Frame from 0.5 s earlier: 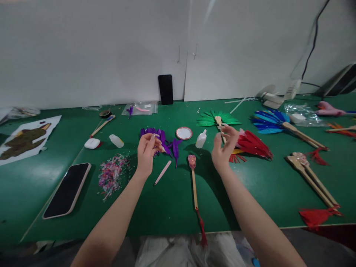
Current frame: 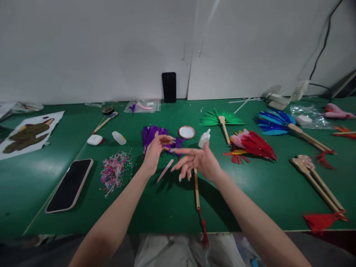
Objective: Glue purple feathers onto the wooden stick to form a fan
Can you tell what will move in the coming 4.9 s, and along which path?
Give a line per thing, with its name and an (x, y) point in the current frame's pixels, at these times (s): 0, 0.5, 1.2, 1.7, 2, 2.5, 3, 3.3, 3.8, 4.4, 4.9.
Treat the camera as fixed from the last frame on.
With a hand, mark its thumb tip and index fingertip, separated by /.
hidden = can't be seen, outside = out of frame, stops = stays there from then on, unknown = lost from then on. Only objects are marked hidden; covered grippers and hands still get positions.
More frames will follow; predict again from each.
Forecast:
bunch of purple feathers: (150, 136) (150, 136) (142, 131) (173, 145) (187, 146) (191, 141) (187, 145) (188, 145) (182, 145) (129, 134) (168, 141)
left hand: (159, 135)/(170, 139) (146, 130)/(149, 132) (147, 135)/(137, 128) (173, 145)/(169, 144) (183, 149)/(180, 153) (176, 145)/(174, 153) (177, 146)/(172, 159) (174, 143)/(168, 159) (164, 141)/(162, 160) (130, 128)/(135, 130) (166, 140)/(167, 145)
right hand: (203, 140)/(173, 155) (205, 137)/(184, 150) (212, 134)/(194, 144) (194, 145)/(194, 154) (182, 157)/(183, 162) (187, 148)/(192, 158) (183, 152)/(189, 161) (185, 148)/(191, 159) (189, 144)/(190, 157) (164, 137)/(169, 133) (167, 152)/(176, 159)

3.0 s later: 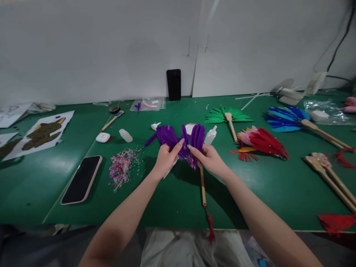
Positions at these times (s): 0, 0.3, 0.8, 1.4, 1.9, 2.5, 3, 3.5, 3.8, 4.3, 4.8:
bunch of purple feathers: (192, 142) (192, 142) (182, 143) (119, 133) (162, 138) (137, 132) (184, 139) (174, 140) (173, 141) (176, 141) (177, 142)
left hand: (183, 142)/(178, 155) (180, 140)/(174, 155) (170, 138)/(168, 156) (137, 125)/(141, 127) (172, 137)/(173, 141) (147, 125)/(150, 130) (173, 137)/(172, 133) (174, 137)/(172, 138) (174, 138)/(173, 136) (177, 141)/(175, 140) (178, 141)/(176, 142)
right hand: (190, 148)/(195, 158) (191, 144)/(197, 155) (195, 140)/(196, 153) (170, 133)/(174, 130) (173, 148)/(182, 155) (196, 131)/(198, 140) (180, 148)/(185, 154) (181, 151)/(175, 164) (178, 155)/(172, 159) (178, 159)/(172, 163) (178, 163)/(171, 164)

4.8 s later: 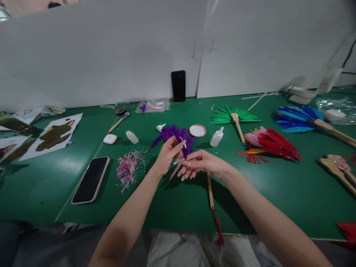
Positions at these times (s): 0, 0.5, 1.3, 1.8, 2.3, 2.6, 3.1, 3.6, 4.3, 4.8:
left hand: (185, 143)/(182, 143) (185, 143)/(181, 145) (184, 143)/(182, 144) (183, 142)/(181, 142) (184, 143)/(181, 144) (183, 142)/(181, 142) (188, 145)/(183, 150) (186, 143)/(175, 153) (180, 140)/(174, 151) (185, 144)/(174, 155)
right hand: (185, 165)/(178, 165) (185, 163)/(179, 166) (184, 167)/(178, 164) (184, 162)/(178, 164) (185, 167)/(180, 165) (186, 171)/(178, 163) (182, 165)/(180, 165) (184, 157)/(186, 161) (183, 158)/(184, 156) (187, 161)/(189, 166)

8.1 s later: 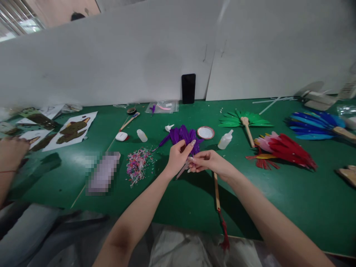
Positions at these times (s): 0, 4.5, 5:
right hand: (190, 160)/(189, 164) (189, 163)/(187, 164) (189, 167)/(185, 163)

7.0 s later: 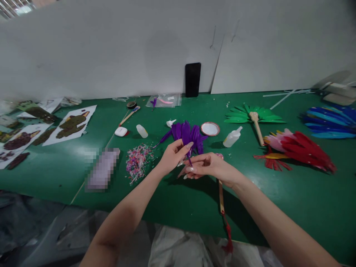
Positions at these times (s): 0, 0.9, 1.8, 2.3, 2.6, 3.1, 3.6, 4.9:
bunch of purple feathers: (187, 141) (188, 140) (186, 139) (187, 139) (187, 139) (179, 137) (177, 138) (168, 145)
left hand: (192, 145)/(187, 152) (194, 146)/(188, 155) (190, 144)/(187, 149) (186, 140)/(182, 147) (187, 142)/(183, 149) (183, 143)/(182, 148) (191, 145)/(187, 152) (187, 144)/(185, 151)
right hand: (189, 168)/(182, 164) (188, 167)/(184, 171) (185, 164)/(185, 173) (187, 161)/(190, 174) (189, 163)/(193, 178) (199, 148)/(200, 161) (196, 153)/(194, 156) (198, 146)/(197, 153)

